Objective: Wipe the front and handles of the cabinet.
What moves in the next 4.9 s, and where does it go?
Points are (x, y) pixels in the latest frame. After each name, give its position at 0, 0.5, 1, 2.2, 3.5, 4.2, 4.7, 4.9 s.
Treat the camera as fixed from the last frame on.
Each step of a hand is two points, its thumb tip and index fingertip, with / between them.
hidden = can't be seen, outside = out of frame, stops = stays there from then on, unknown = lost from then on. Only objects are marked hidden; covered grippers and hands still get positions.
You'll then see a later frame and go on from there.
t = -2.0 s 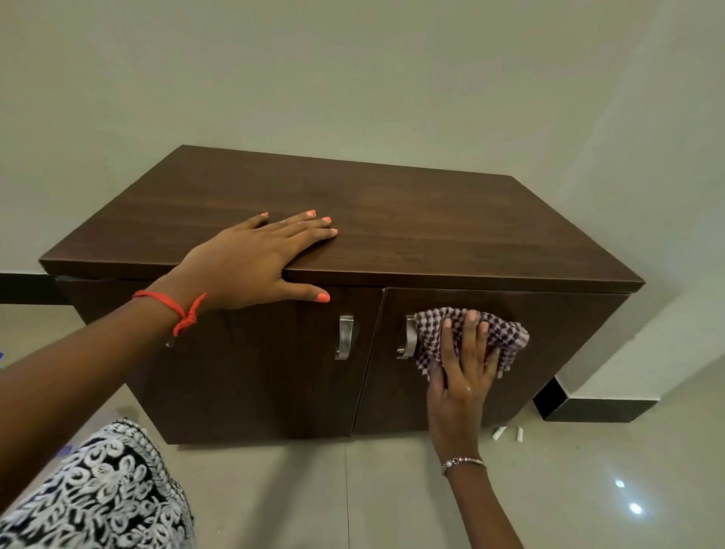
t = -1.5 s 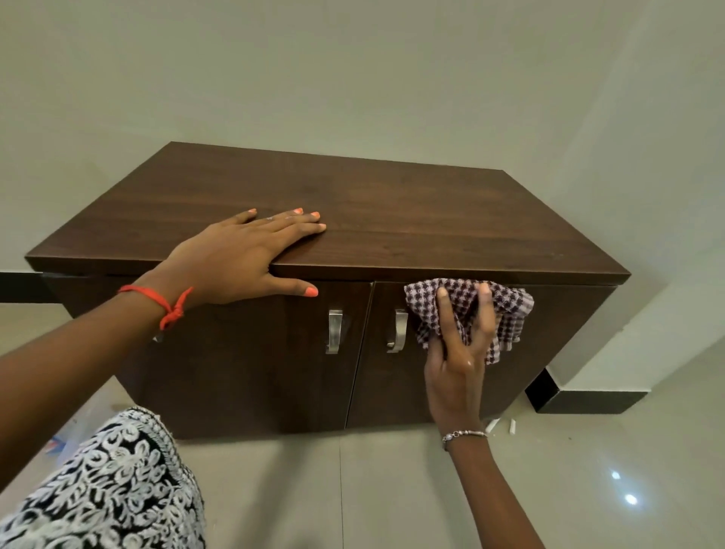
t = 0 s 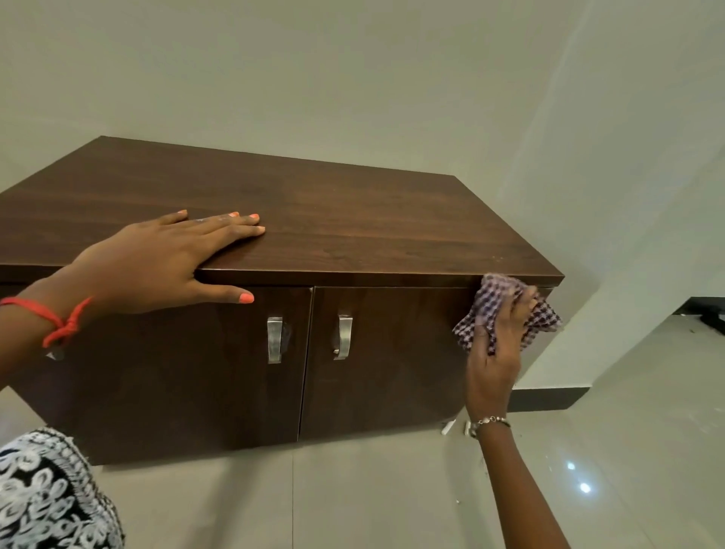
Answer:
purple and white checkered rag: (504, 311) (521, 311) (437, 349) (351, 416) (526, 310) (471, 392) (341, 328) (341, 338)
left hand: (246, 293)/(270, 221) (245, 294)/(270, 220) (335, 301)/(358, 226) (338, 293)/(358, 231) (341, 292)/(357, 233) (294, 276)/(308, 218) (290, 267)/(304, 212) (290, 267)/(304, 211)
right hand: (480, 314)/(521, 284) (497, 311)/(546, 295) (394, 354)/(436, 320) (344, 394)/(388, 395) (529, 299)/(574, 304) (501, 367)/(502, 353) (292, 354)/(321, 305) (295, 363)/(326, 315)

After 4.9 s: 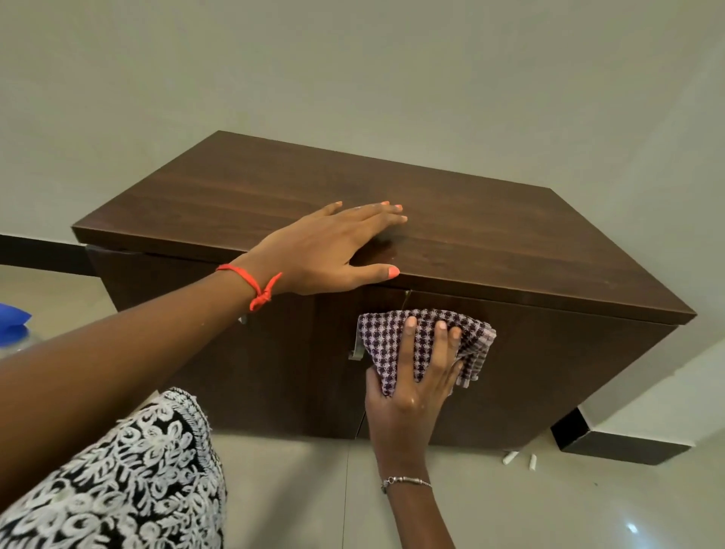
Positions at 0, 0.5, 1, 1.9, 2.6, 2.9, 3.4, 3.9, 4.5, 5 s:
purple and white checkered rag: (424, 344) (425, 366) (422, 398) (439, 381) (394, 378) (409, 328) (399, 402) (387, 400) (373, 397) (399, 332)
right hand: (372, 362)/(413, 319) (382, 395)/(415, 346) (399, 431)/(416, 377) (422, 383)/(462, 369) (387, 379)/(420, 363) (383, 336)/(419, 317) (385, 408)/(410, 393) unknown

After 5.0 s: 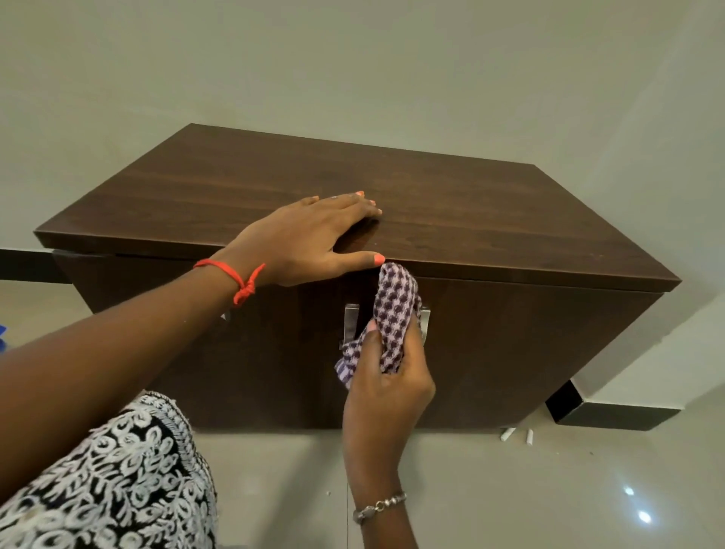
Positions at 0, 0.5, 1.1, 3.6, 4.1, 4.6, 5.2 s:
purple and white checkered rag: (386, 319) (358, 357) (371, 347) hidden hidden (309, 386) (343, 327)
left hand: (382, 256)/(382, 209) (381, 256)/(382, 209) (382, 257)/(382, 209) (379, 256)/(378, 209) (380, 255)/(379, 210) (382, 254)/(383, 210) (379, 237)/(383, 207)
right hand: (366, 327)/(396, 300) (350, 389)/(382, 337) (371, 348)/(404, 328) unknown

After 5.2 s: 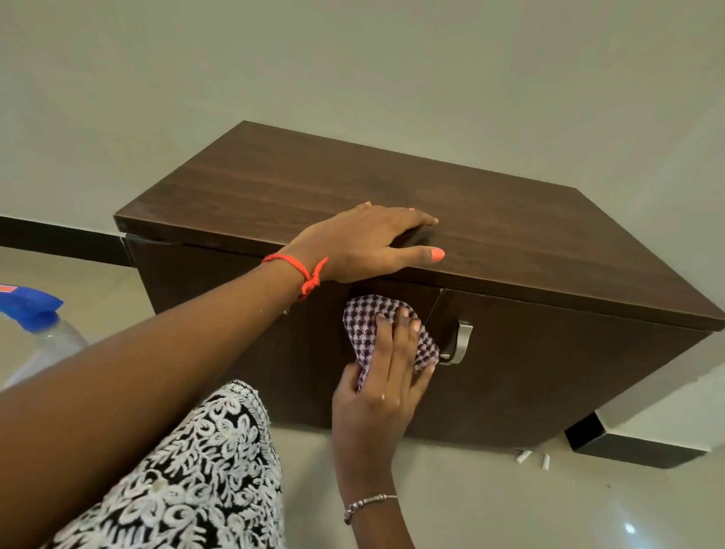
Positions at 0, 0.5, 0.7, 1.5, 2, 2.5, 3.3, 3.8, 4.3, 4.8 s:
purple and white checkered rag: (385, 334) (383, 384) (381, 434) (391, 348) (380, 382) (432, 439) (460, 347) (445, 376) (419, 384) (498, 359)
left hand: (439, 250)/(437, 219) (440, 252)/(436, 217) (440, 250)/(435, 218) (437, 252)/(433, 219) (438, 253)/(431, 220) (444, 256)/(436, 219) (439, 253)/(434, 221) (436, 253)/(433, 222) (438, 253)/(434, 219) (479, 205)/(450, 179)
right hand: (355, 364)/(379, 316) (362, 430)/(372, 370) (384, 439)/(413, 397) (355, 378)/(368, 329) (354, 424)/(355, 360) (425, 445)/(466, 410) (429, 396)/(450, 334) (404, 404)/(439, 361) (385, 410)/(427, 365) (476, 301)/(465, 301)

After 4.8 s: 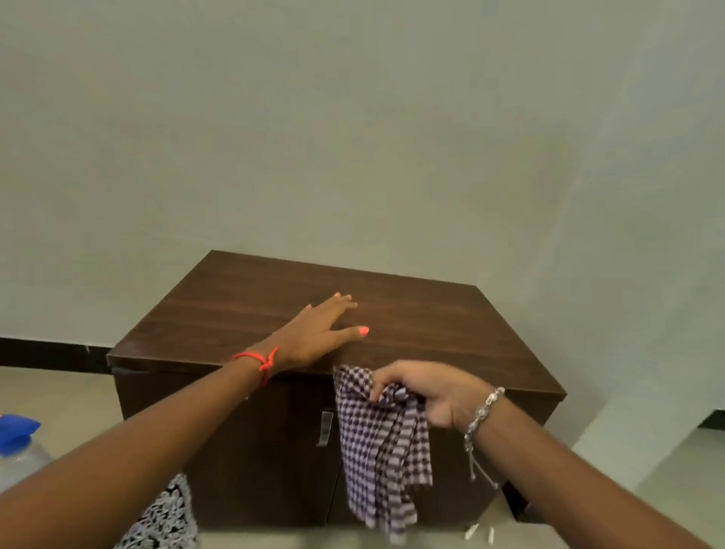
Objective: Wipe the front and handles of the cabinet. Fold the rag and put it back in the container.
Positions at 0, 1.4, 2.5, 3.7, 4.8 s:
purple and white checkered rag: (383, 445) (419, 267) (401, 299) (381, 230) outside
left hand: (372, 331)/(360, 306) (425, 252)/(417, 208) (364, 250)/(395, 252) (361, 209)/(345, 167) outside
right hand: (368, 402)/(361, 403) (435, 219)/(413, 225) (439, 232)/(445, 240) (406, 225)/(384, 237) (54, 349)/(66, 327)

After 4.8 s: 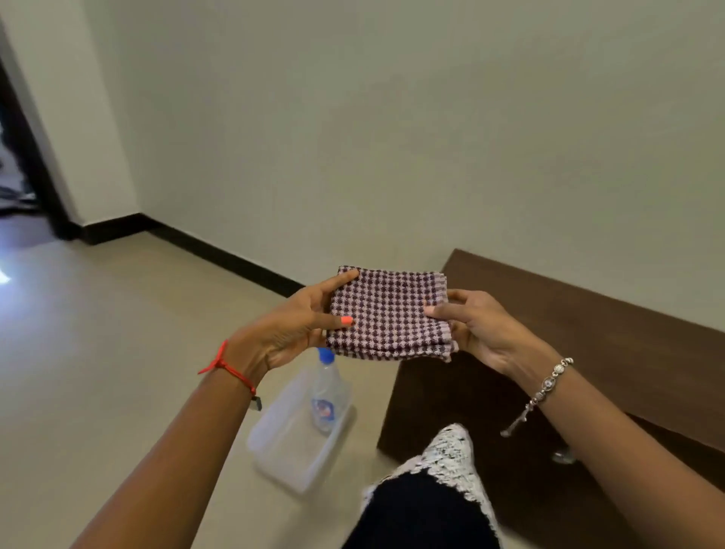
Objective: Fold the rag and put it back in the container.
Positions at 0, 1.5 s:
purple and white checkered rag: (391, 315) (297, 439)
left hand: (352, 325)/(360, 275) (270, 430)/(291, 405)
right hand: (424, 313)/(419, 298) (315, 445)/(318, 442)

